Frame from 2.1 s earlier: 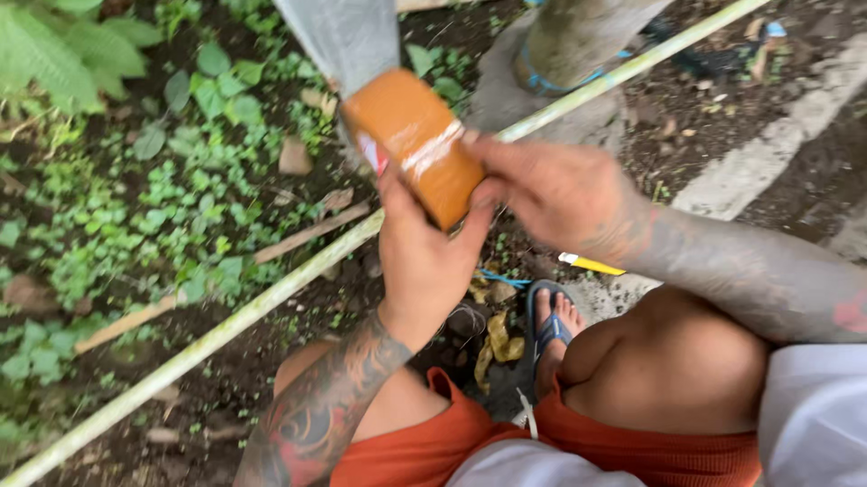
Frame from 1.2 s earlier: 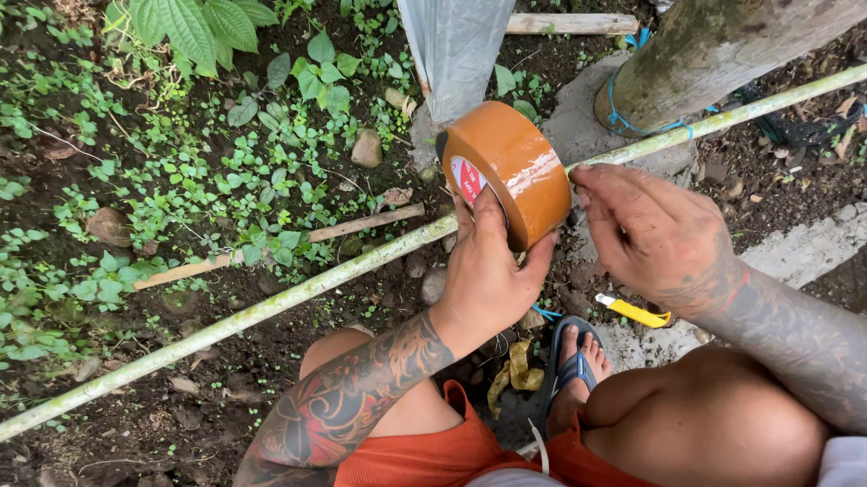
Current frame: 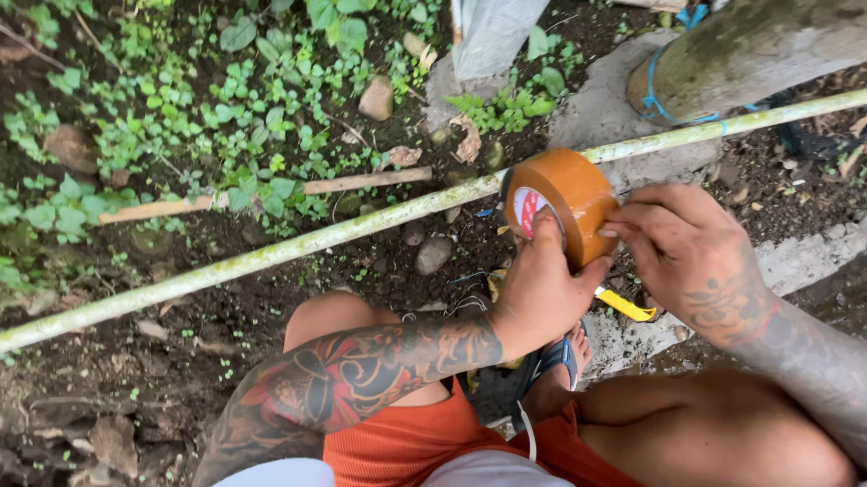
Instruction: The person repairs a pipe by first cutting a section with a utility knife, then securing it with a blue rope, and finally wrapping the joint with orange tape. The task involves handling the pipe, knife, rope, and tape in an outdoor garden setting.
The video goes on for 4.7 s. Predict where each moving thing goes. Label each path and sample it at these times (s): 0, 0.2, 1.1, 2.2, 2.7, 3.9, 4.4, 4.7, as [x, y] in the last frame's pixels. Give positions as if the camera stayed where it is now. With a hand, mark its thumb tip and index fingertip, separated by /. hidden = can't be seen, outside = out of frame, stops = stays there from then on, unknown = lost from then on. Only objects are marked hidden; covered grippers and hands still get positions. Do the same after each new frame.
orange tape roll: [559, 206] [578, 262] [534, 301] [536, 287] stops
long mossy white pipe: [467, 191] [467, 191] [467, 191] [511, 184] [485, 196] [481, 203] [492, 198] [493, 203]
left hand: [604, 263]/[564, 223] [625, 301]/[586, 267] [534, 285]/[544, 250] [532, 205]/[521, 179] [465, 215]/[457, 212] [481, 240]/[459, 226] [488, 228]/[472, 202] [495, 229]/[474, 203]
right hand: [626, 231]/[623, 207] [646, 272]/[625, 258] [543, 295]/[542, 289] [570, 214]/[573, 183] [519, 211]/[531, 206] [517, 211]/[526, 192] [559, 228]/[565, 178] [559, 321]/[572, 307]

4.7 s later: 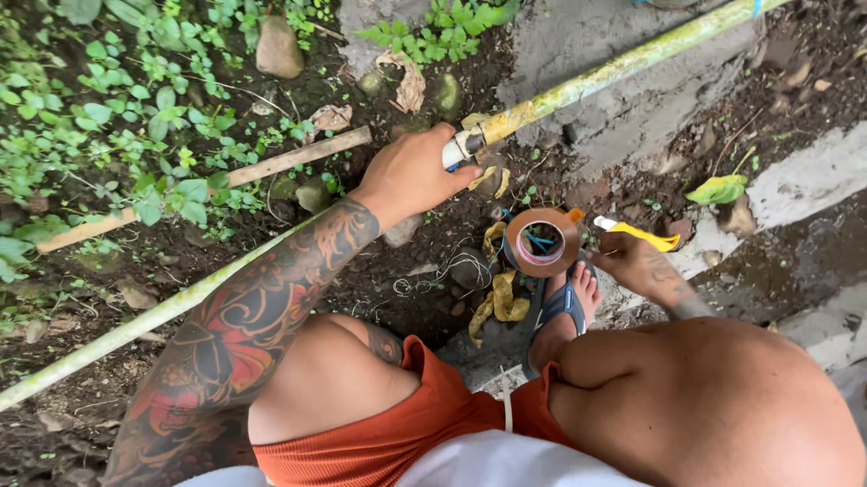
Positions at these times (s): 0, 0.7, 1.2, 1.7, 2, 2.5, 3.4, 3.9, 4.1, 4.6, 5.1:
orange tape roll: [542, 242] [541, 260] [502, 240] [464, 190] [463, 182] [459, 172] [485, 141] [479, 118] [471, 114] [451, 70] [445, 67]
long mossy white pipe: [454, 152] [449, 153] [442, 144] [431, 146] [442, 136] [442, 138] [465, 134] [469, 124] [468, 136] [467, 148] [445, 154]
left hand: [482, 173]/[454, 143] [476, 164]/[484, 111] [433, 193]/[447, 111] [459, 182]/[447, 157] [449, 158]/[448, 145] [450, 127]/[438, 123] [461, 130]/[439, 128] [469, 146]/[452, 132] [457, 108]/[439, 122] [481, 142]/[447, 105] [466, 142]/[457, 115]
right hand: [588, 255]/[604, 235] [550, 275]/[570, 242] [522, 260]/[560, 207] [462, 239]/[512, 193] [457, 240]/[499, 189] [451, 227]/[498, 175] [469, 205]/[495, 137] [472, 176]/[494, 114] [469, 171]/[483, 102] [465, 137]/[463, 90] [462, 17]/[537, 51]

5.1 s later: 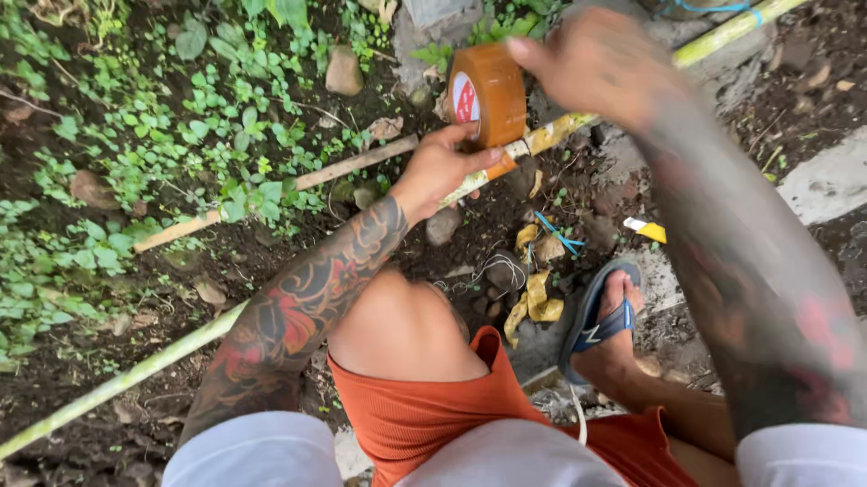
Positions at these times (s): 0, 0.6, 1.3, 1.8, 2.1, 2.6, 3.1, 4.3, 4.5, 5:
orange tape roll: [486, 95] [520, 121] [549, 223] [527, 177] [518, 162] [494, 120] [489, 123] [504, 104] [525, 101] [514, 101]
long mossy white pipe: [485, 172] [468, 161] [506, 163] [506, 174] [513, 174] [507, 189] [502, 187] [522, 166] [521, 168] [514, 164]
left hand: [503, 160]/[496, 139] [494, 166]/[474, 136] [515, 173]/[491, 158] [517, 170]/[500, 174] [521, 194]/[497, 177] [510, 162]/[517, 174] [510, 153]/[511, 153] [532, 139]/[506, 149] [540, 130]/[522, 131] [544, 161]/[516, 139]
right hand: [500, 56]/[562, 80] outside/[485, 105] [538, 186]/[536, 209] [534, 191]/[523, 194] [524, 194]/[516, 187] [508, 177]/[495, 148] [534, 192]/[537, 126] [645, 75]/[640, 87] [633, 82]/[629, 92] [605, 81]/[604, 98]

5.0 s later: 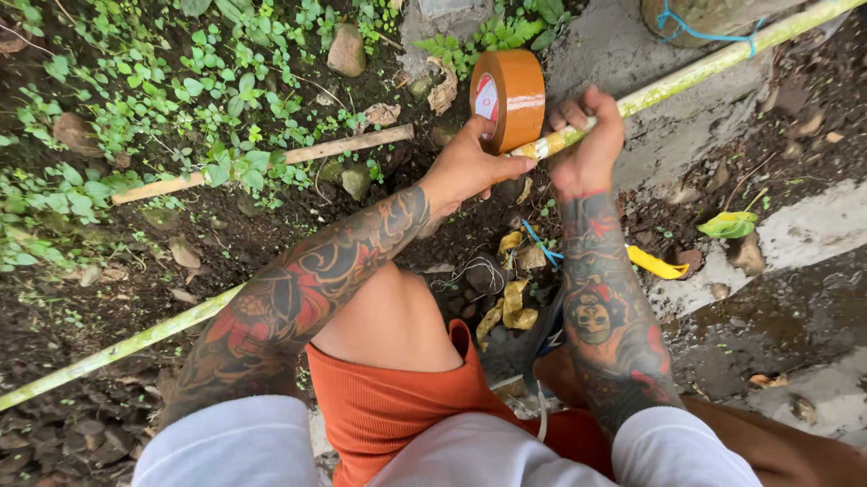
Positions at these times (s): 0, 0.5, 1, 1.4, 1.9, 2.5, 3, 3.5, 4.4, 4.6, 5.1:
orange tape roll: [508, 100] [506, 99] [501, 86] [495, 94] [524, 94] [534, 138] [533, 220] [535, 226] [541, 193] stops
long mossy white pipe: [501, 164] [499, 174] [497, 157] [492, 148] [492, 148] [494, 157] [499, 154] [501, 161] [517, 158] [520, 154] [523, 154]
left hand: [530, 163]/[506, 139] [522, 154]/[502, 131] [517, 151]/[492, 108] [510, 155]/[489, 103] [503, 161]/[490, 113] [499, 171]/[483, 155] [489, 175]/[487, 160] [496, 175]/[501, 162] [536, 162]/[519, 165] [544, 157]/[530, 126] [543, 166]/[521, 155]
right hand: [598, 93]/[595, 110] [559, 119]/[583, 167] [491, 17]/[503, 44] [457, 42]/[487, 71] [513, 16]/[512, 33] [512, 72]/[521, 91] [500, 158]/[502, 192] [524, 184]/[521, 206] [532, 170]/[549, 175] [537, 172]/[550, 171] [569, 169]/[599, 110]

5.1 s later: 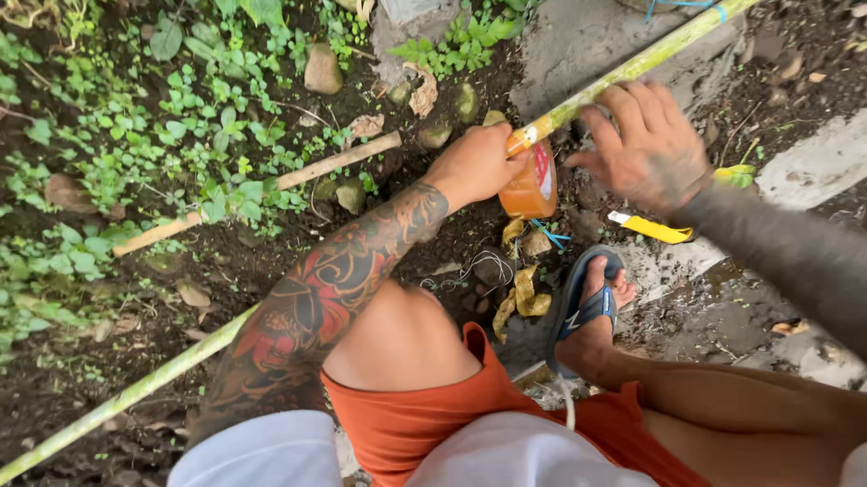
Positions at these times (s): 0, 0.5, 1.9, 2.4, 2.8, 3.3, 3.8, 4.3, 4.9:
orange tape roll: [528, 180] [558, 148] [508, 73] [538, 92] [551, 147] [554, 182] [546, 197] [521, 166] [509, 162]
long mossy white pipe: [504, 149] [523, 146] [507, 165] [506, 160] [501, 164] [492, 159] [486, 162] [493, 171] [488, 161]
left hand: [525, 158]/[502, 151] [542, 156]/[511, 148] [523, 174]/[496, 160] [516, 164]/[494, 159] [513, 172]/[493, 141] [506, 170]/[483, 149] [491, 174]/[483, 160] [507, 195]/[503, 194] [504, 183]/[504, 181]
right hand: [551, 158]/[572, 97] [586, 129]/[608, 87] outside/[523, 20] [504, 24]/[514, 66] [488, 99]/[521, 124] [512, 152]/[526, 173] [542, 177]/[563, 186] [535, 187]/[545, 178] [587, 133]/[589, 86]

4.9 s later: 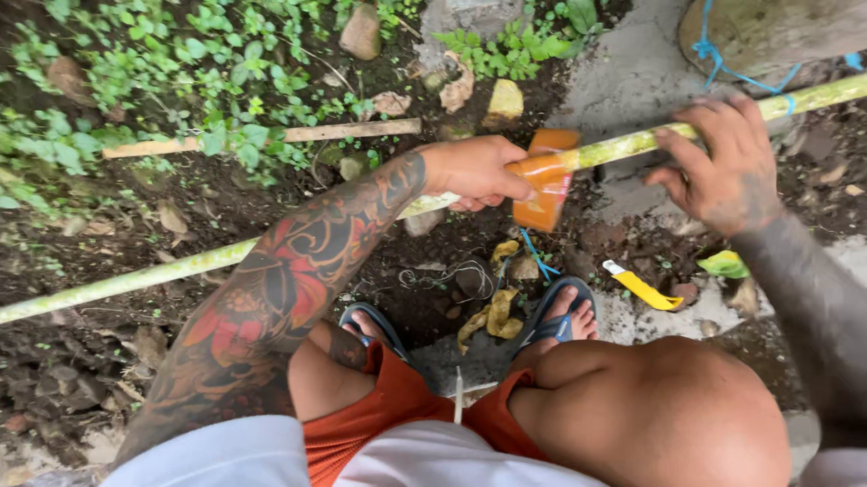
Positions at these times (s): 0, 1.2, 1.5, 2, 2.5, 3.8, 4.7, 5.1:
orange tape roll: [545, 183] [553, 171] [547, 167] [547, 167] [547, 167] [529, 199] [501, 92] [527, 109]
long mossy white pipe: [520, 170] [527, 167] [489, 158] [503, 178] [530, 186] [515, 196] [521, 196] [518, 187]
left hand: [530, 199]/[529, 195] [520, 194]/[513, 168] [490, 196]/[479, 176] [486, 199]/[471, 193] [544, 194]/[523, 177] [531, 204]/[515, 196] [548, 196]/[540, 183] [541, 195]/[522, 194]
right hand: [631, 176]/[652, 129] [617, 166]/[618, 138] [611, 149]/[605, 115] [602, 165]/[627, 138] [604, 175]/[613, 154] [484, 145]/[520, 152] outside/[493, 45] [552, 10]/[524, 78]

